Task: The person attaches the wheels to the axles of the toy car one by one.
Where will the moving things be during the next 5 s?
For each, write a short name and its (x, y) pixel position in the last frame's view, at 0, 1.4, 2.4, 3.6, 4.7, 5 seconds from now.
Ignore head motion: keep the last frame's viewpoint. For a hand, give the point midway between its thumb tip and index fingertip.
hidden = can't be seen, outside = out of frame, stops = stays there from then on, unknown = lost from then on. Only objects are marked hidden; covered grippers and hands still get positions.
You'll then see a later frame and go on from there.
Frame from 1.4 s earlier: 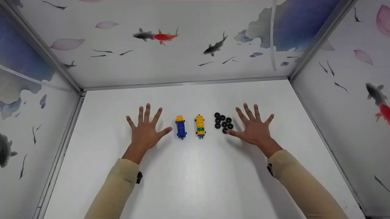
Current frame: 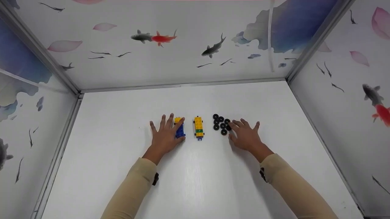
black toy wheel: (229, 128) (231, 131) (233, 131) (231, 129) (223, 127) (220, 125)
left hand: (188, 129) (189, 132) (190, 132) (187, 124) (183, 121) (184, 121)
right hand: (232, 129) (234, 133) (235, 132) (234, 130) (227, 128) (223, 126)

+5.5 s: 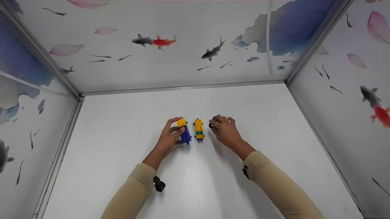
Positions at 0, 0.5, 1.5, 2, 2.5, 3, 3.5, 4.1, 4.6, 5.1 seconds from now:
black toy wheel: (211, 125) (204, 124) (196, 124) (195, 125) (195, 125) (195, 126) (196, 125) (196, 125) (192, 125) (191, 125)
left hand: (186, 124) (189, 124) (191, 126) (193, 126) (194, 127) (193, 127) (195, 132) (196, 137) (193, 138) (192, 137)
right hand: (213, 126) (205, 126) (198, 125) (197, 126) (196, 127) (197, 128) (197, 127) (198, 126) (209, 126) (227, 125)

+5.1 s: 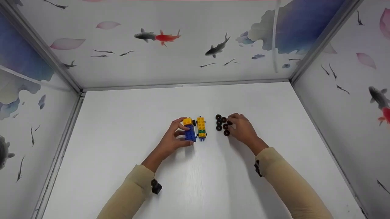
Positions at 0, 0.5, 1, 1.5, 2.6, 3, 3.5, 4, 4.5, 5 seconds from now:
black toy wheel: (230, 122) (230, 123) (234, 128) (231, 125) (202, 133) (199, 134) stops
right hand: (230, 124) (234, 127) (235, 130) (230, 126) (203, 136) stops

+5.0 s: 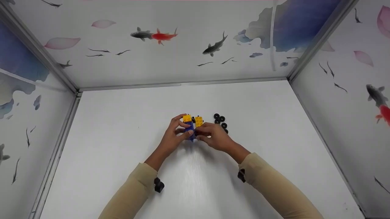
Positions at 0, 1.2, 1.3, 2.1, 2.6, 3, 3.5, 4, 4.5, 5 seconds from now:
black toy wheel: (193, 120) (193, 120) (194, 120) hidden hidden hidden hidden (197, 135) (190, 137) (185, 138)
black toy wheel: (196, 133) (196, 135) (196, 135) hidden hidden hidden (187, 134) (185, 129) (183, 124) (182, 123)
left hand: (194, 130) (194, 128) (193, 126) (194, 126) (194, 127) (191, 126) (186, 123) (186, 119) (191, 119) (195, 121)
right hand: (198, 135) (200, 122) (199, 120) (193, 118) (194, 117) (197, 117) (200, 122) (201, 129) (197, 134) (196, 135)

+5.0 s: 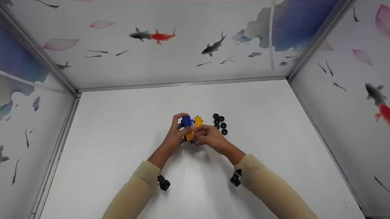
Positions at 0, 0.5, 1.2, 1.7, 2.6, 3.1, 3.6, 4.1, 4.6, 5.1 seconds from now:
black toy wheel: (216, 116) (216, 116) (216, 116) (216, 116) (220, 118) (224, 126) (224, 125) (218, 122) (202, 123) (196, 123)
left hand: (194, 121) (195, 123) (193, 124) (194, 127) (193, 128) (193, 129) (193, 129) (192, 126) (193, 127) (194, 128)
right hand: (195, 135) (196, 136) (209, 129) (219, 123) (225, 120) (226, 126) (226, 126) (220, 123) (203, 125) (199, 124)

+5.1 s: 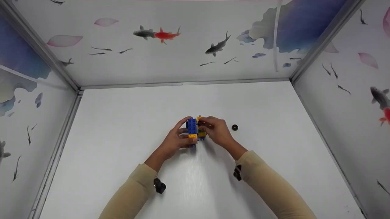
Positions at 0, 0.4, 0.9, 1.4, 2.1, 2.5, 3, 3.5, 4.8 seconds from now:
black toy wheel: (235, 127) (235, 127) (235, 127) (235, 127) (234, 127) (234, 127) (235, 129) (232, 128) (204, 136)
right hand: (202, 124) (202, 123) (202, 124) (203, 124) (221, 125) (235, 127) (236, 130) (232, 129) (205, 137)

